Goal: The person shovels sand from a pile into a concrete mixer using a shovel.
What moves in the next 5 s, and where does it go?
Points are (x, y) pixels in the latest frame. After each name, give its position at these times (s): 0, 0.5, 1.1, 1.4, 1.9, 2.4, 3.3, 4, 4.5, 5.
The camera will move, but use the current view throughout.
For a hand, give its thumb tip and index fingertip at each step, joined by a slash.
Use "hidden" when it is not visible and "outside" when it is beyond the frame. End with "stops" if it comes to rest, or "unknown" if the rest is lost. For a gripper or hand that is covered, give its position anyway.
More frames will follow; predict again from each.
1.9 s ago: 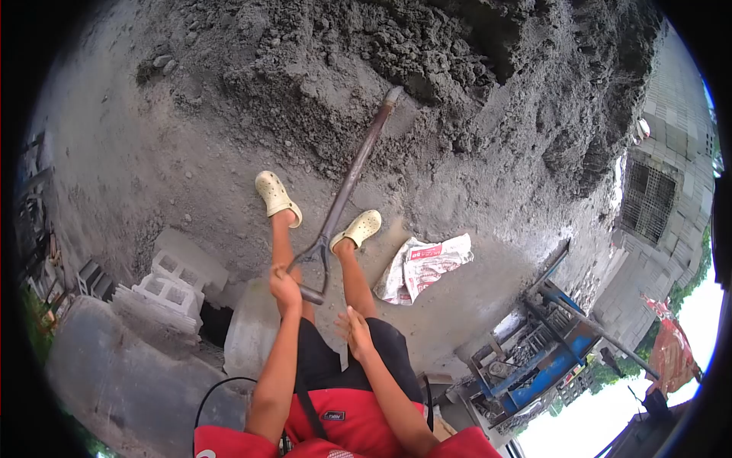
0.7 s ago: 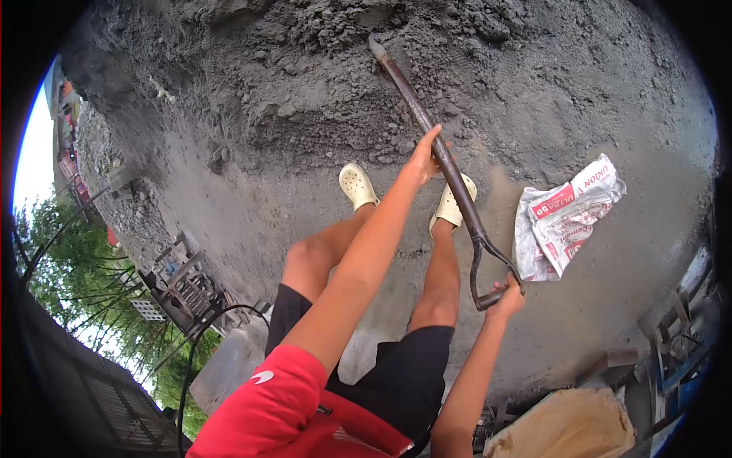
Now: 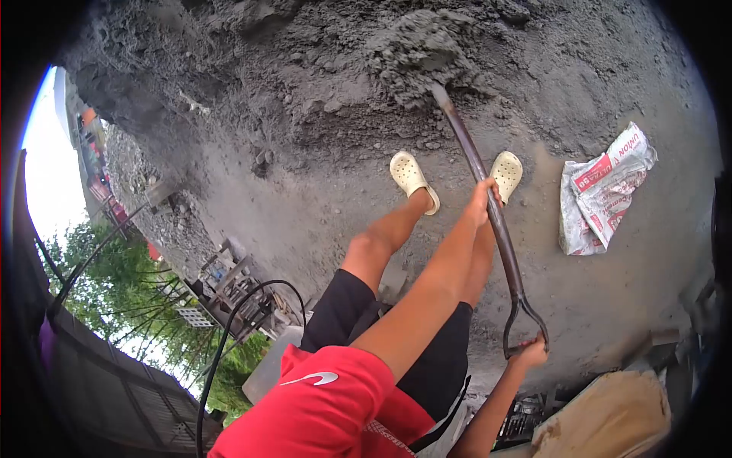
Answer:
metal shovel with D-handle: (483, 181) (494, 195) (271, 213) (179, 374) outside (260, 388) (78, 282) (95, 276) (100, 288) (91, 263)
left hand: (493, 178)/(495, 188) (506, 201)/(507, 211) (276, 200)/(280, 209) (172, 368)/(177, 371) (250, 453)/(254, 452) (283, 302)/(291, 309) (118, 266)/(138, 239) (118, 289)/(117, 278) (117, 293)/(115, 286) (120, 289)/(115, 293)
right hand: (541, 332)/(537, 337) (552, 366)/(544, 373) (506, 265)/(503, 273) (201, 317)/(206, 317) (200, 438)/(200, 439) unknown

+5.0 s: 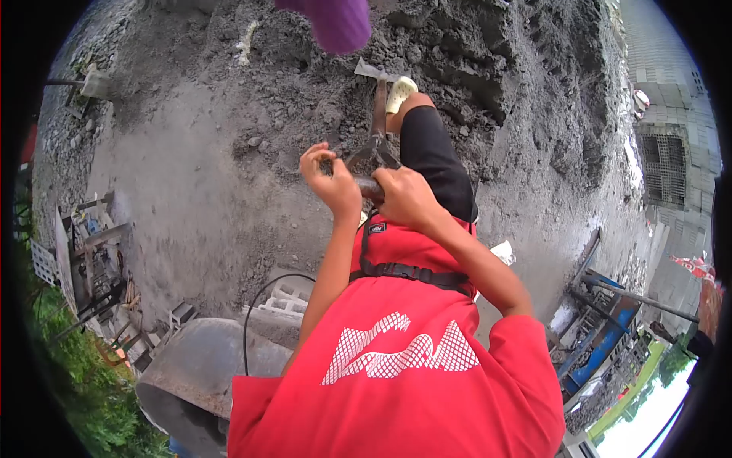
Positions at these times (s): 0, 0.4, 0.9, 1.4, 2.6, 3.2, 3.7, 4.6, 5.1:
metal shovel with D-handle: (379, 117) (377, 110) (380, 139) (434, 169) (454, 245) (285, 276) (276, 419) (530, 256) (577, 188)
left hand: (335, 162)/(330, 159) (344, 144)/(339, 140) (359, 209)/(352, 199) (419, 223)/(413, 224) (459, 246)/(459, 251) (297, 263)/(309, 270) (256, 423)/(255, 424) (511, 217)/(508, 221) (545, 171)/(541, 176)
right hand: (383, 199)/(384, 186) (376, 173)/(376, 162) (373, 230)/(375, 219) (456, 262)/(454, 258) (501, 328)/(500, 331) (468, 232)/(468, 230) (426, 302)/(433, 294) (580, 391)/(579, 385) (584, 213)/(580, 220)

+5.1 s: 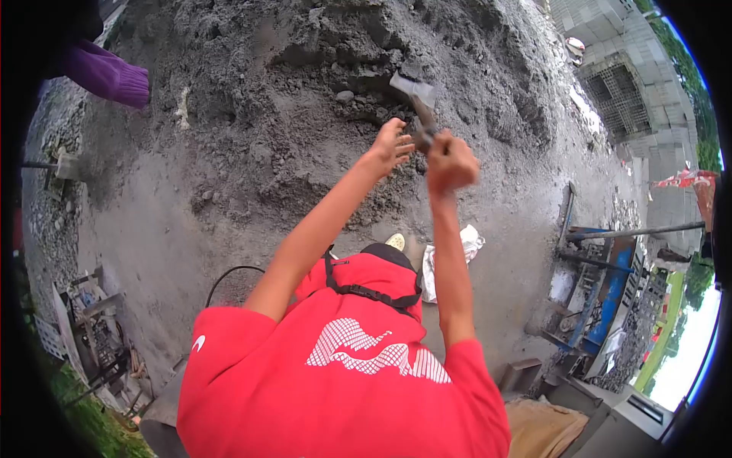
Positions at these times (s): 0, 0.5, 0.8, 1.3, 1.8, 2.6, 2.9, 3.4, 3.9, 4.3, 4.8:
metal shovel with D-handle: (424, 116) (385, 108) (381, 110) (403, 62) (399, 73) (392, 106) (409, 132) (433, 154) (447, 212) (433, 217) (421, 211)
left hand: (401, 120)/(409, 129) (351, 111)/(371, 120) (358, 112)/(358, 94) (387, 84)/(390, 82) (381, 99)/(383, 99) (341, 159)/(340, 152) (386, 211)/(382, 208) (421, 190)/(426, 195) (447, 219)/(445, 221) (438, 223)/(438, 227) (422, 201)/(423, 206)
right hand: (448, 135)/(448, 146) (369, 143)/(376, 128) (373, 153)/(377, 147) (388, 119)/(394, 113) (385, 123)/(387, 117) (338, 185)/(343, 179) (389, 225)/(390, 219) (427, 244)/(429, 236) (456, 293)/(465, 298) (461, 295)/(463, 300) (462, 288)/(467, 289)

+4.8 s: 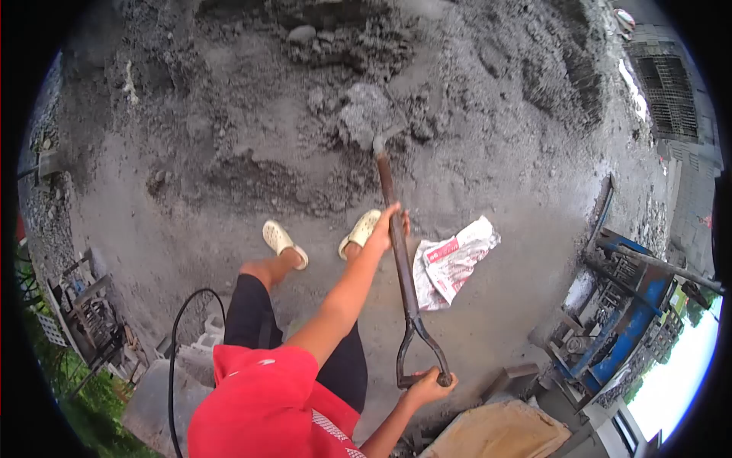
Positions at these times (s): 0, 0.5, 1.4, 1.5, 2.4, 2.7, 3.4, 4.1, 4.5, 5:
metal shovel with D-handle: (396, 227) (363, 234) (109, 437) outside (101, 363) (112, 424) outside (126, 292) (85, 366) (137, 344)
left hand: (404, 203)/(404, 212) (374, 229)/(373, 235) (109, 438)/(114, 441) outside (123, 299)/(124, 308) (167, 289)/(162, 298) (398, 363)/(388, 368) (94, 242)/(120, 223) (136, 315)/(174, 304) (164, 309)/(184, 324)
right hand: (437, 368)/(444, 370) (432, 367)/(437, 367) (92, 375)/(83, 365) unknown

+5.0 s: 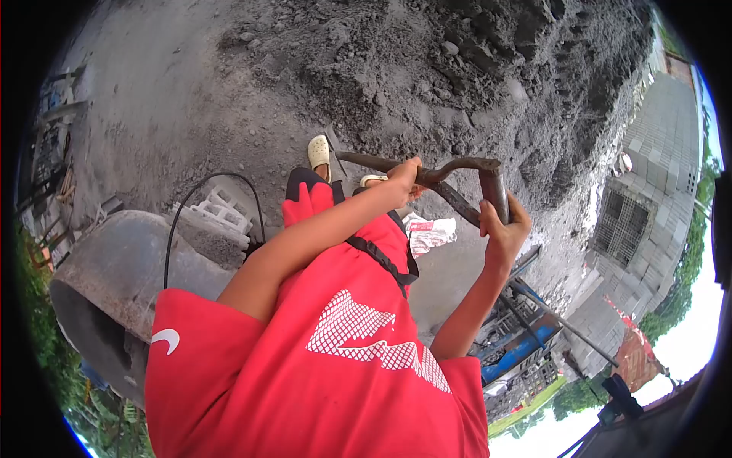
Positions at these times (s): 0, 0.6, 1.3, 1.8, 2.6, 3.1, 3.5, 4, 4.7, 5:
metal shovel with D-handle: (389, 166) (356, 141) (393, 179) (433, 179) outside outside (375, 32) (372, 42) (345, 45) (372, 15)
left hand: (421, 160)/(425, 175) (327, 143)/(339, 151) (366, 148)/(390, 164) (420, 117)/(429, 138) (345, 22)/(347, 14) (393, 32)/(393, 28) (331, 72)/(323, 66) (331, 80)/(327, 73) (304, 58)/(311, 47) (330, 35)/(328, 25)
right hand: (481, 203)/(490, 190) (353, 214)/(356, 182) (460, 244)/(466, 204) (461, 322)/(461, 308) (373, 65)/(369, 42) (413, 58)/(412, 48) (354, 97)/(355, 89) (356, 124)/(358, 115) (328, 108)/(334, 95) (352, 86)/(354, 79)

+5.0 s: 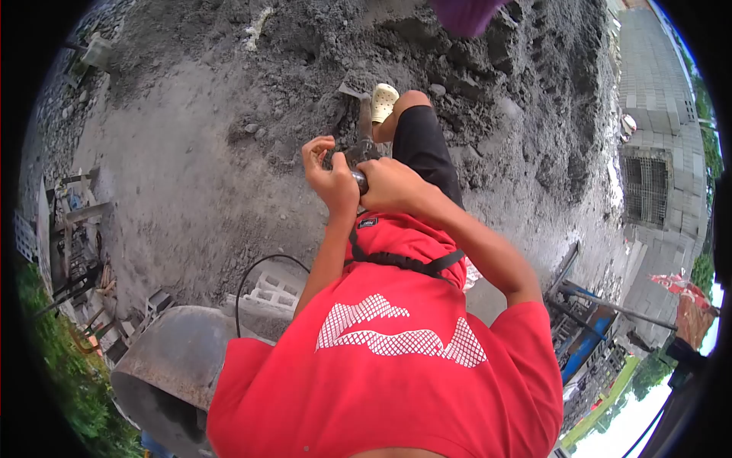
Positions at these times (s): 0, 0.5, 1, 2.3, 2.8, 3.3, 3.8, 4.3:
metal shovel with D-handle: (364, 124) (361, 115) (356, 122) (431, 195) (455, 225) (441, 234) (415, 250) (307, 276)
left hand: (336, 154)/(332, 146) (338, 156)/(336, 150) (336, 167)/(335, 166) (434, 202)/(434, 206) (440, 211)/(442, 214) (442, 231)/(442, 233) (424, 248)/(425, 253) (326, 275)/(332, 281)
right hand: (368, 194)/(367, 183) (352, 174)/(357, 165) (347, 193)/(353, 184) (460, 284)/(457, 282) (495, 301)/(502, 286) (486, 317)/(488, 318) (478, 331)/(479, 333) (483, 257)/(484, 254)

